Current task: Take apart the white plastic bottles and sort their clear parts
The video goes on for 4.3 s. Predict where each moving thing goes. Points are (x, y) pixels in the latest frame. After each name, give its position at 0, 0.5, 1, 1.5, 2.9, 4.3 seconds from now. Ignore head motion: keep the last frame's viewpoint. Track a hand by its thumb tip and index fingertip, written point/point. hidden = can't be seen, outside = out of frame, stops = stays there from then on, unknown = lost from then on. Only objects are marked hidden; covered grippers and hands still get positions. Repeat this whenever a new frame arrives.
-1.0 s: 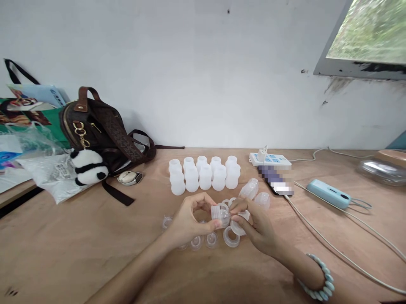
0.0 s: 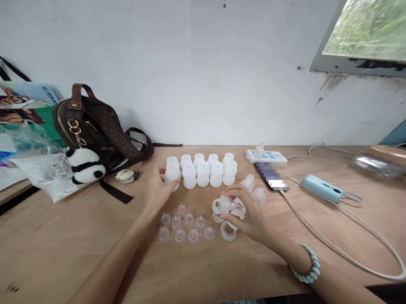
white plastic bottle: (173, 177) (197, 196) (201, 205) (207, 203) (204, 201) (204, 197)
clear screw collar with nipple: (226, 204) (230, 197) (227, 203) (232, 200) (230, 200) (230, 196)
left hand: (178, 179)/(167, 172) (200, 196)/(197, 186) (205, 202)/(201, 199) (213, 211)/(207, 198) (210, 198)/(204, 196) (208, 200)/(202, 191)
right hand: (222, 213)/(223, 198) (227, 204)/(228, 187) (233, 206)/(221, 200) (228, 205)/(227, 191) (232, 206)/(225, 194) (235, 197)/(233, 190)

